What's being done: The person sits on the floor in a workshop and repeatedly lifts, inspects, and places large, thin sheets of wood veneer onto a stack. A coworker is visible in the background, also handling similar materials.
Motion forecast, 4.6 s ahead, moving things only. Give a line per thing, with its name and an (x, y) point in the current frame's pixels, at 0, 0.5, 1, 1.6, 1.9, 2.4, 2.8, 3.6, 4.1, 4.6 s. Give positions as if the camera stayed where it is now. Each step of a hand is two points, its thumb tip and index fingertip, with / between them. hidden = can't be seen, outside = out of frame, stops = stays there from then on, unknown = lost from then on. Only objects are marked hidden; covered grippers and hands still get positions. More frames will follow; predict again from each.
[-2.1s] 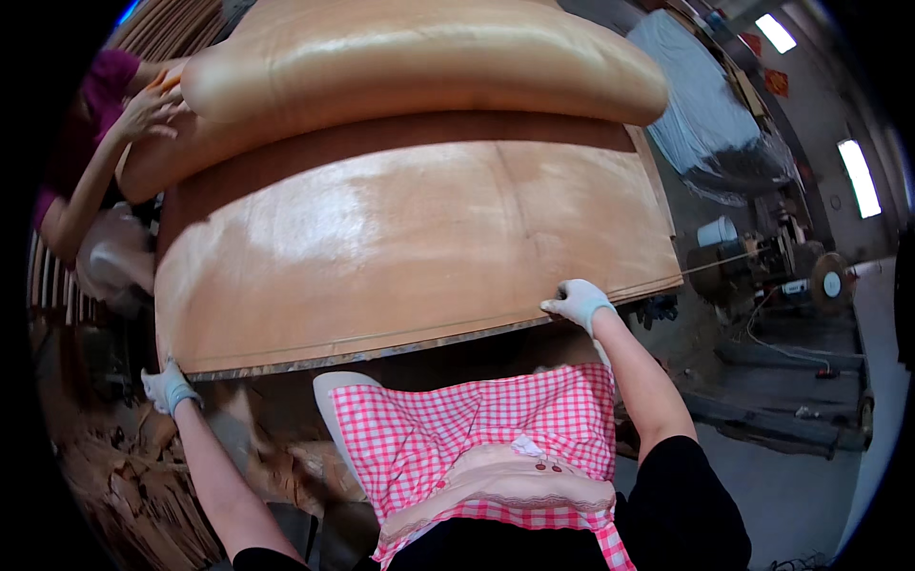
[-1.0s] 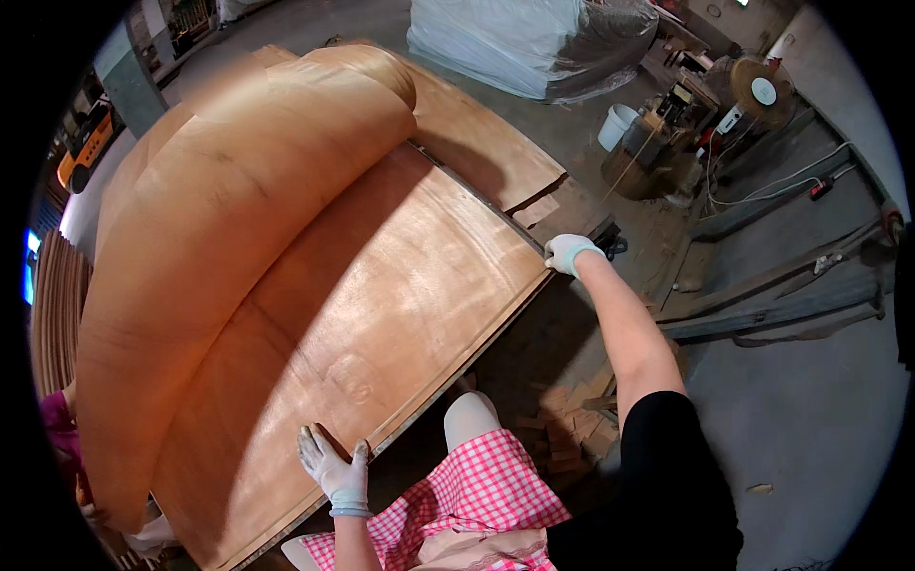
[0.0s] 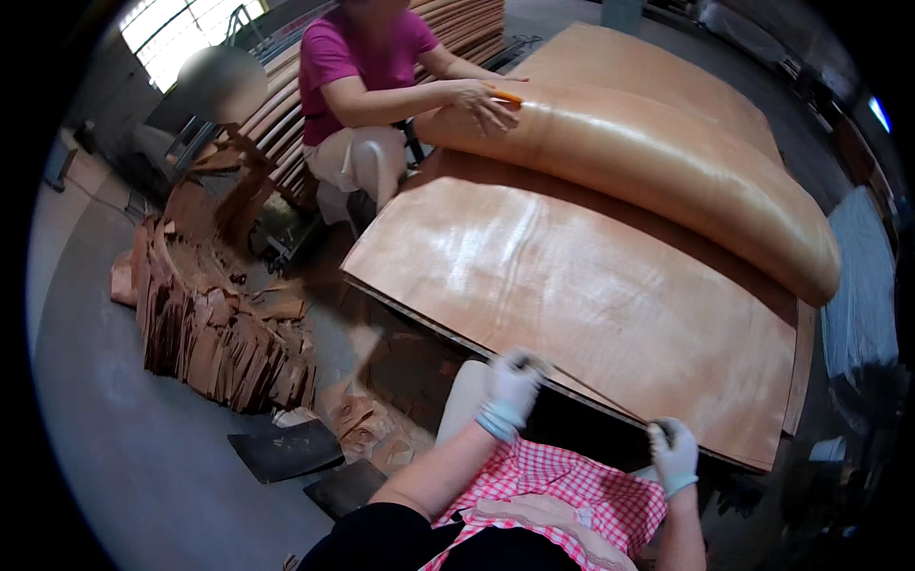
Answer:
thin brown paper tape strip: (598, 398) (516, 362) (599, 399) (695, 438) (776, 477) (718, 469) (602, 403) (523, 364) (653, 420) (700, 439)
left hand: (540, 365)/(540, 363) (366, 277)/(361, 275) (494, 317)/(474, 286) (629, 409)/(629, 354) (626, 410)/(630, 355) (665, 470)/(673, 453) (549, 370)/(547, 368) (358, 276)/(349, 273) (641, 405)/(648, 365) (631, 402)/(637, 364)
right hand: (653, 431)/(657, 425) (697, 439)/(705, 441) (674, 431)/(682, 436) (747, 460)/(746, 457) (756, 468)/(756, 471) (674, 462)/(673, 460) (651, 436)/(653, 428) (673, 428)/(686, 435) (659, 421)/(669, 426) (757, 463)/(756, 459)

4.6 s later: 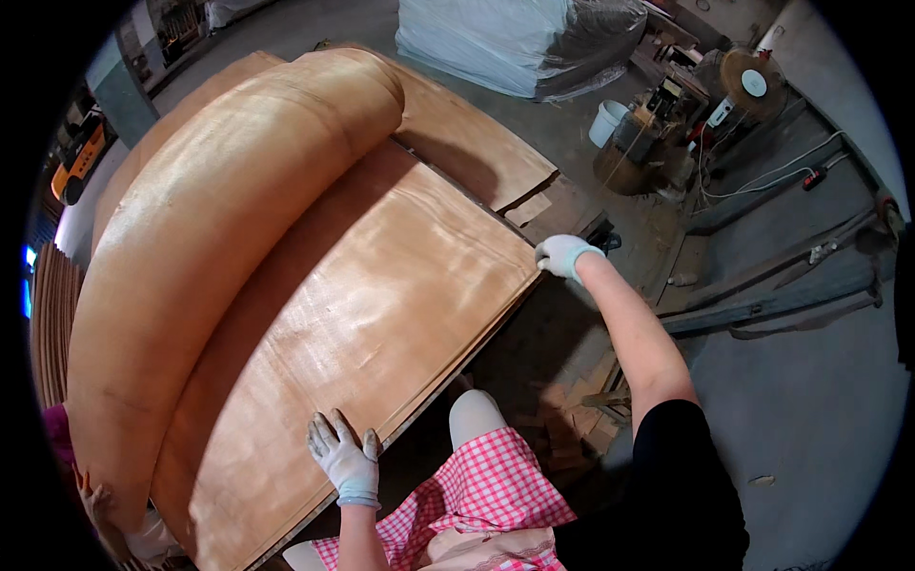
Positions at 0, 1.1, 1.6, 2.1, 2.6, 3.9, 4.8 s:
thin brown paper tape strip: (455, 357) (442, 456) (323, 496) (290, 525) (321, 494) (580, 240) (299, 521)
left hand: (368, 433)/(330, 412) (398, 505)/(379, 495) (292, 518)/(288, 522) (227, 570)/outside (222, 568)/outside (370, 450)/(344, 436) (234, 570)/(232, 570)
right hand: (541, 268)/(538, 263) (390, 504)/(394, 500) (361, 469)/(362, 456) (424, 395)/(435, 379) (421, 404)/(438, 386) (542, 275)/(545, 273) (442, 380)/(447, 373)

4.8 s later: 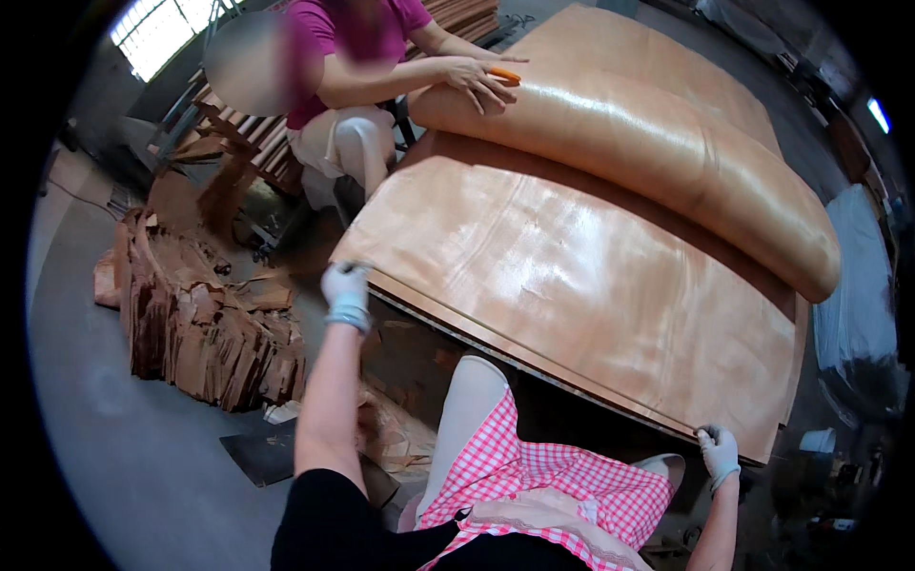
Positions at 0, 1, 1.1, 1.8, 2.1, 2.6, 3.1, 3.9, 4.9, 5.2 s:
thin brown paper tape strip: (522, 357) (660, 414) (658, 415) (775, 480) (767, 465) (719, 472) (557, 374) (535, 363) (703, 428) (777, 481)
left hand: (365, 270)/(363, 267) (646, 404)/(651, 362) (644, 403)/(650, 361) (628, 399)/(638, 350) (659, 432)/(659, 409) (637, 450)/(634, 445) (451, 312)/(447, 311) (350, 260)/(343, 262) (624, 397)/(629, 346) (627, 399)/(633, 351)
right hand: (697, 433)/(697, 433) (661, 417)/(666, 417) (664, 418)/(667, 418) (756, 458)/(753, 463) (720, 452)/(718, 452) (646, 458)/(651, 427) (675, 431)/(673, 429) (674, 422)/(685, 425) (752, 452)/(751, 450) (757, 460)/(756, 465)

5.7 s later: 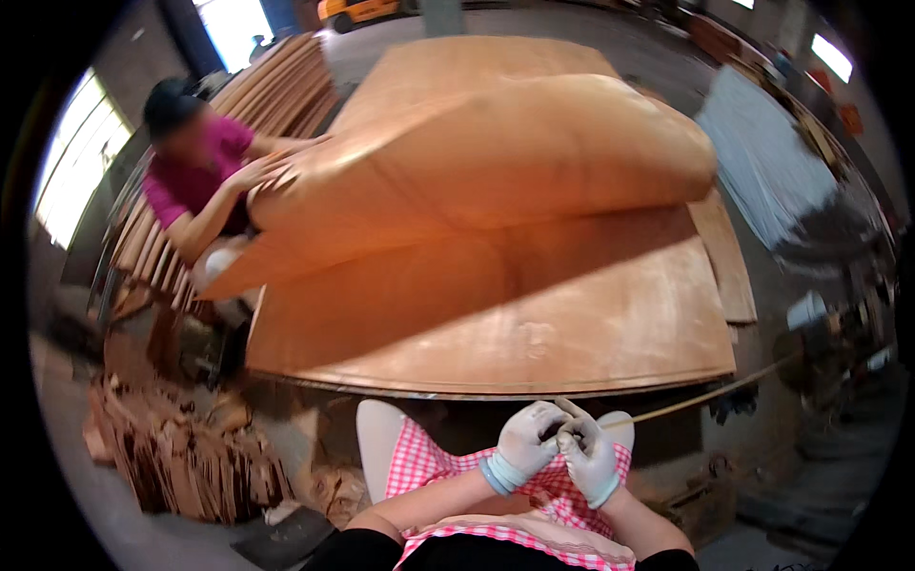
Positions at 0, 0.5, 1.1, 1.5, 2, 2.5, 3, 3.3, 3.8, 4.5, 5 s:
thin brown paper tape strip: (665, 410) (507, 423) (388, 389) (421, 392) (553, 387) (635, 379) (770, 369) (673, 400) (418, 387) (510, 388) (627, 377)
left hand: (566, 434)/(566, 420) (490, 420)/(490, 419) (266, 364)/(267, 367) (270, 367)/(266, 367) (478, 367)/(460, 335) (532, 384)/(515, 340) (544, 394)/(532, 370) (587, 434)/(589, 417) (289, 367)/(287, 366) (413, 353)/(385, 326) (541, 381)/(517, 334)
right hand: (559, 437)/(559, 432) (523, 429)/(525, 411) (592, 393)/(602, 391) (595, 387)/(610, 385) (576, 385)/(592, 383) (711, 371)/(709, 367) (722, 377)/(726, 376) (585, 429)/(584, 425) (613, 384)/(617, 381) (598, 385)/(611, 380) (684, 374)/(682, 371)

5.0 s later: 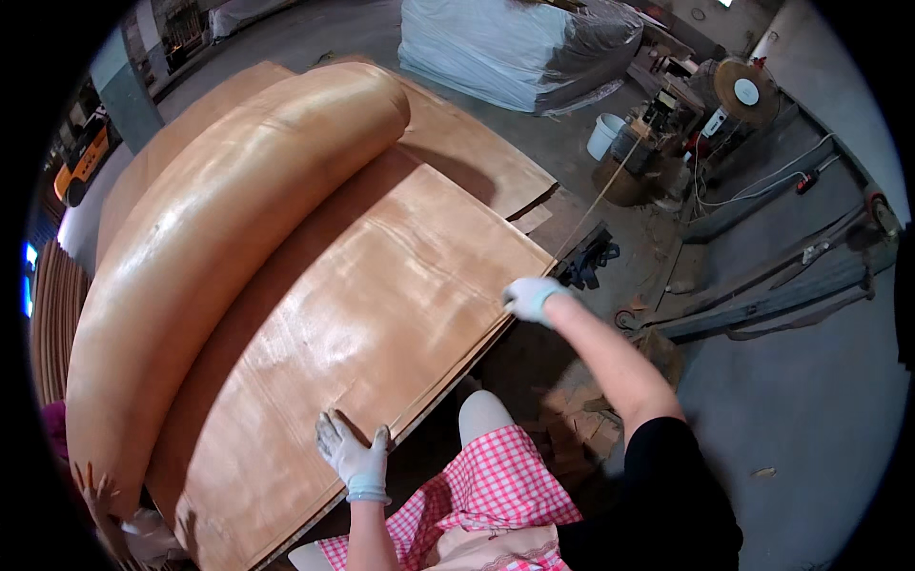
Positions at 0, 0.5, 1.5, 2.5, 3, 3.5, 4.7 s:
thin brown paper tape strip: (450, 364) (602, 233) (306, 519) (451, 375) (596, 233) (460, 435) (372, 453)
left hand: (381, 433)/(326, 413) (380, 434)/(331, 418) outside (387, 429)/(340, 406) (384, 433)/(344, 412) (417, 490)/(411, 486) (249, 521)/(225, 525)
right hand: (506, 311)/(504, 308) (557, 265)/(563, 264) (461, 363)/(468, 350) (483, 340)/(483, 334) (558, 263)/(564, 262) (406, 508)/(404, 492) (427, 399)/(442, 383)

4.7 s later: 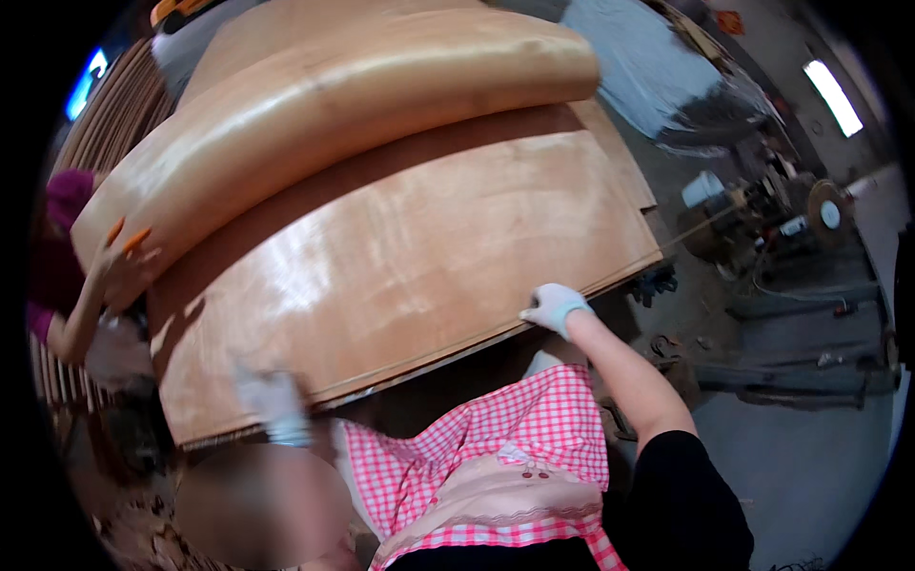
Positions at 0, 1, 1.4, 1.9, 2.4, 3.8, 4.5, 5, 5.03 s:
thin brown paper tape strip: (436, 348) (695, 249) (607, 321) (332, 389) (376, 371) (642, 276) (349, 385) (355, 380) (360, 378)
left hand: (266, 369)/(233, 362) (458, 328)/(441, 300) (525, 370)/(523, 358) (199, 422)/(198, 422) (194, 420)/(183, 419) (525, 347)/(513, 334) (221, 419)/(218, 417) (196, 425)/(191, 428) (193, 427)/(184, 430)
right hand: (521, 316)/(535, 309) (647, 260)/(649, 264) (523, 371)/(520, 363) (560, 304)/(562, 299) (540, 308)/(555, 301) (584, 308)/(584, 308) (551, 314)/(553, 307) (537, 313)/(555, 303) (535, 314)/(552, 304)

